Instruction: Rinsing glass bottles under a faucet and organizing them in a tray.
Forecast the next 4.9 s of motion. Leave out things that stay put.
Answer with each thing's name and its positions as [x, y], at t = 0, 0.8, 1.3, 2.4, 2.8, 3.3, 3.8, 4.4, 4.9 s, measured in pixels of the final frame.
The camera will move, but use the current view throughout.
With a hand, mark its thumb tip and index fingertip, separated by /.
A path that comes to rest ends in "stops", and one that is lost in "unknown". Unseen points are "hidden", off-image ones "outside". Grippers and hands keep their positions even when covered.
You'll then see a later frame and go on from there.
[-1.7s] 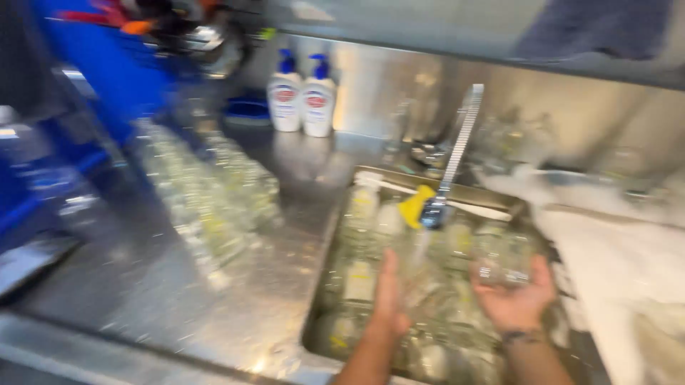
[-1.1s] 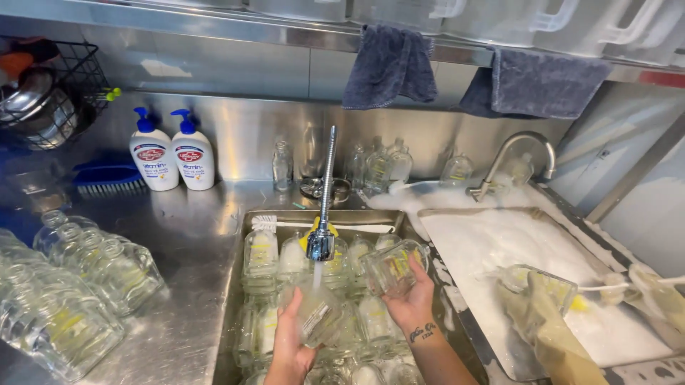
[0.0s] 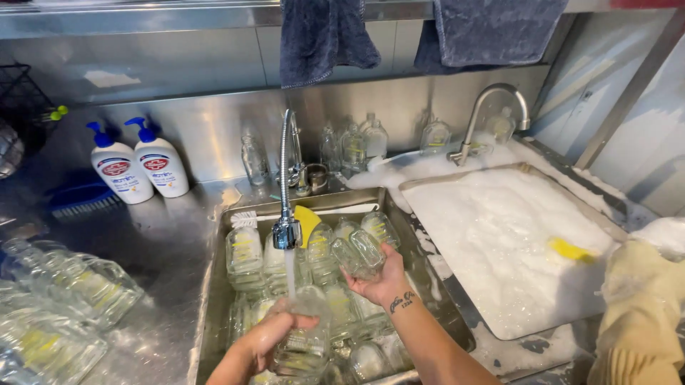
clear flat glass bottle with yellow print: [304, 334] [218, 311] [233, 283] [210, 327] [225, 341] [212, 354] [227, 373] [227, 356] [222, 356]
clear flat glass bottle with yellow print: [359, 255] [311, 321] [301, 325] [294, 328] [300, 324] [298, 324] [301, 324] [307, 334] [305, 330]
left hand: [313, 323]/[310, 303] [201, 327]/[251, 301] [213, 295]/[266, 268] [229, 319]/[242, 299] [239, 340]/[231, 324] [203, 378]/[231, 342] outside/[239, 355] outside/[244, 343] outside/[240, 344]
right hand: [379, 243]/[365, 268] [303, 341]/[298, 274] [304, 343]/[292, 288] [294, 350]/[284, 296] [289, 336]/[287, 290] [291, 330]/[286, 290] [292, 334]/[285, 287] [297, 342]/[283, 299] [299, 337]/[292, 301]

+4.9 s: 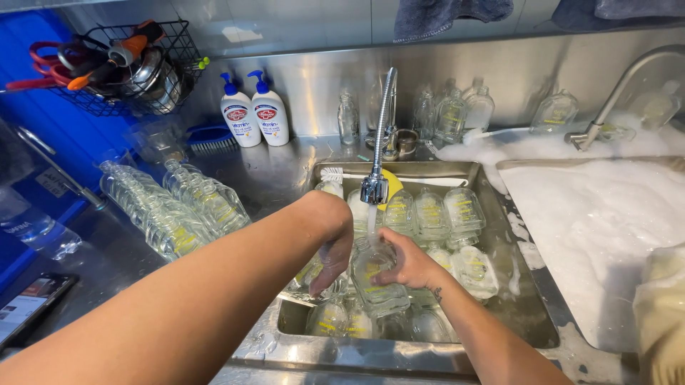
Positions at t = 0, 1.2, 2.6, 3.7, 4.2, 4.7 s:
clear flat glass bottle with yellow print: [310, 274] [303, 274] [293, 293] [285, 225] [327, 235] [361, 262]
clear flat glass bottle with yellow print: [378, 277] [378, 269] [375, 265] [367, 250] [437, 241] [459, 197]
left hand: [299, 294]/[324, 271] [287, 290]/[317, 265] [286, 311]/[333, 271] [285, 227]/[260, 204] [339, 241]/[313, 211] [375, 290]/[364, 249]
right hand: [372, 282]/[370, 250] [372, 271]/[383, 236] [371, 267]/[384, 231] [366, 227]/[361, 231] [443, 211]/[436, 218] [476, 197]/[454, 193]

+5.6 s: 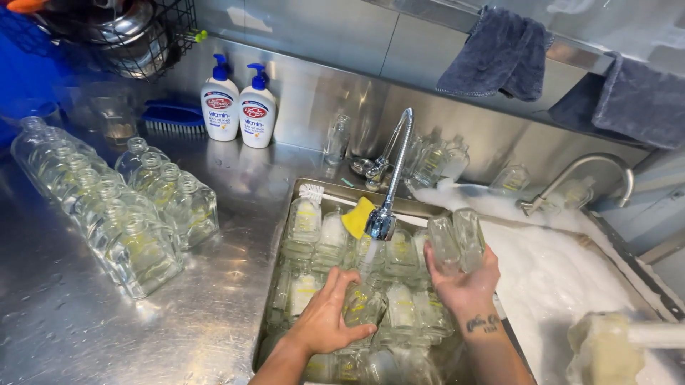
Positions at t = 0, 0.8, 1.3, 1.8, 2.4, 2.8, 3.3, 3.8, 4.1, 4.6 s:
clear flat glass bottle with yellow print: [364, 303] [362, 303] [363, 306] [360, 304] [361, 310] [362, 316] [355, 311] [352, 303] stops
clear flat glass bottle with yellow print: [456, 242] [476, 216] [486, 208] [484, 240] [463, 261] [460, 264] [448, 269] [442, 264] [449, 266] [451, 266]
left hand: [373, 329]/[360, 286] [372, 330]/[363, 286] [372, 332]/[364, 286] [371, 331]/[362, 289] [373, 337]/[363, 291] [371, 343]/[362, 297] [369, 325]/[352, 286] [368, 316]/[348, 280] stops
right hand: [481, 246]/[458, 241] [497, 227]/[471, 216] [510, 218]/[485, 205] [515, 251]/[489, 236] [492, 273]/[477, 282] [489, 275]/[462, 282] [479, 277]/[451, 286] [471, 273]/[449, 288] [475, 273]/[448, 281] [475, 280]/[442, 273]

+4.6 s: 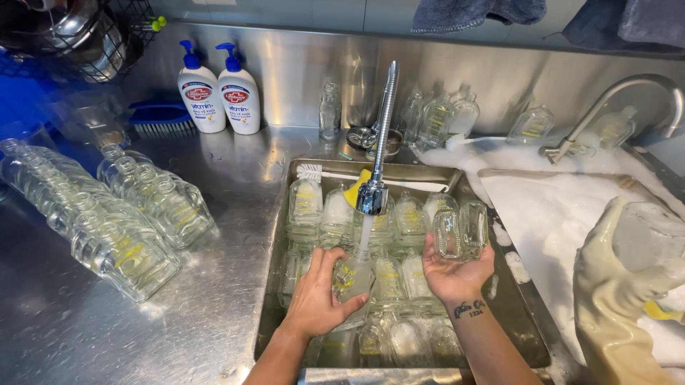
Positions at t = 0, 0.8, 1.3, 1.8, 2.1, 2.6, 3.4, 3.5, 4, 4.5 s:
clear flat glass bottle with yellow print: [352, 280] [352, 281] [353, 283] [355, 272] [378, 266] [312, 279] [288, 264] [289, 268] [304, 293] [299, 285]
clear flat glass bottle with yellow print: [460, 231] [457, 230] [455, 229] [456, 223] [462, 227] [385, 268] [355, 292] stops
left hand: [368, 296]/[348, 259] [366, 296]/[347, 260] [366, 297]/[347, 260] [359, 260]/[341, 235] [403, 263]/[387, 237] [312, 288]/[340, 272] [303, 267]/[313, 240] [302, 274]/[313, 244] [307, 320]/[317, 265] [314, 291]/[321, 245]
right hand: [488, 244]/[452, 240] [483, 241]/[447, 257] [481, 240]/[450, 256] [491, 227]/[461, 222] [501, 228]/[463, 229] [380, 264]/[397, 229] [345, 303]/[348, 260] [344, 300]/[347, 258] [343, 300]/[352, 257] [343, 297]/[351, 254]

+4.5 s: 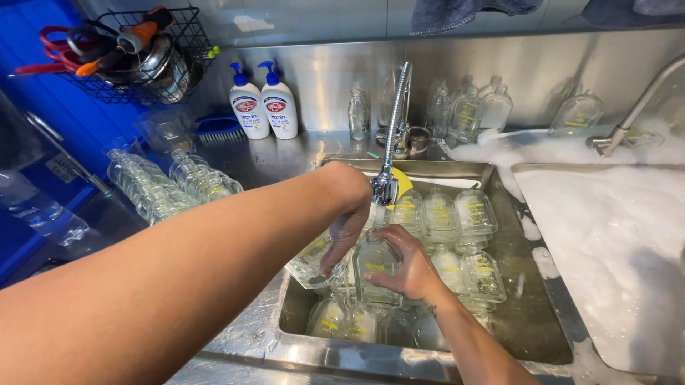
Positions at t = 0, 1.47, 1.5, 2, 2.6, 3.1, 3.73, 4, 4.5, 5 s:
clear flat glass bottle with yellow print: [318, 257] [314, 271] [313, 268] [305, 236] [303, 270] [268, 231] [244, 229] [244, 237] [247, 216] [253, 209]
left hand: [328, 260]/[340, 226] [320, 290]/[337, 256] [320, 285]/[337, 251] [320, 258]/[329, 222] [300, 287]/[323, 261] [280, 237]/[260, 191] [268, 237]/[215, 211] [264, 245]/[212, 235] [254, 230]/[236, 248] [265, 216]/[227, 230]

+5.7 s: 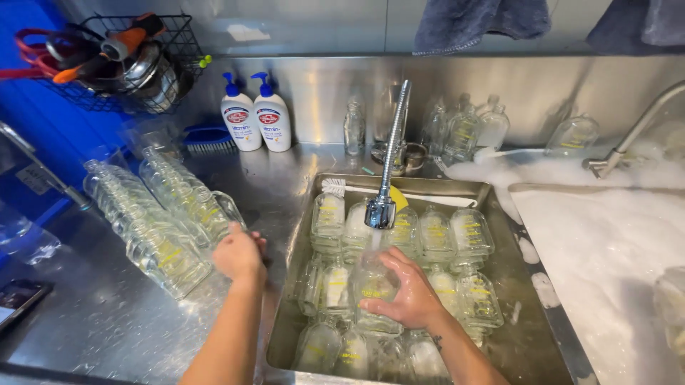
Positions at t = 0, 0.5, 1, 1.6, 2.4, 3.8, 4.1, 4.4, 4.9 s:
clear flat glass bottle with yellow print: [376, 293] [378, 279] [372, 270] [374, 267] [372, 268] [363, 273] [362, 276] [362, 280] [382, 285]
clear flat glass bottle with yellow print: [479, 299] [479, 299] [479, 299] [482, 295] [447, 294] [461, 225] [462, 227] [462, 227] [490, 233]
left hand: [243, 222]/[258, 236] [392, 296]/[378, 260] [389, 293]/[364, 241] [391, 291]/[364, 239] [386, 289]/[361, 239] [378, 297]/[350, 240] [378, 300]/[350, 243] [379, 305]/[350, 245] [375, 311]/[406, 276]
right hand: [361, 301]/[364, 257] [376, 261]/[390, 232] [466, 257]/[463, 275] [476, 296]/[477, 304] [426, 290]/[456, 294] [442, 219]/[499, 232] [443, 220]/[500, 236] [447, 221]/[496, 228] [476, 230]/[518, 243]

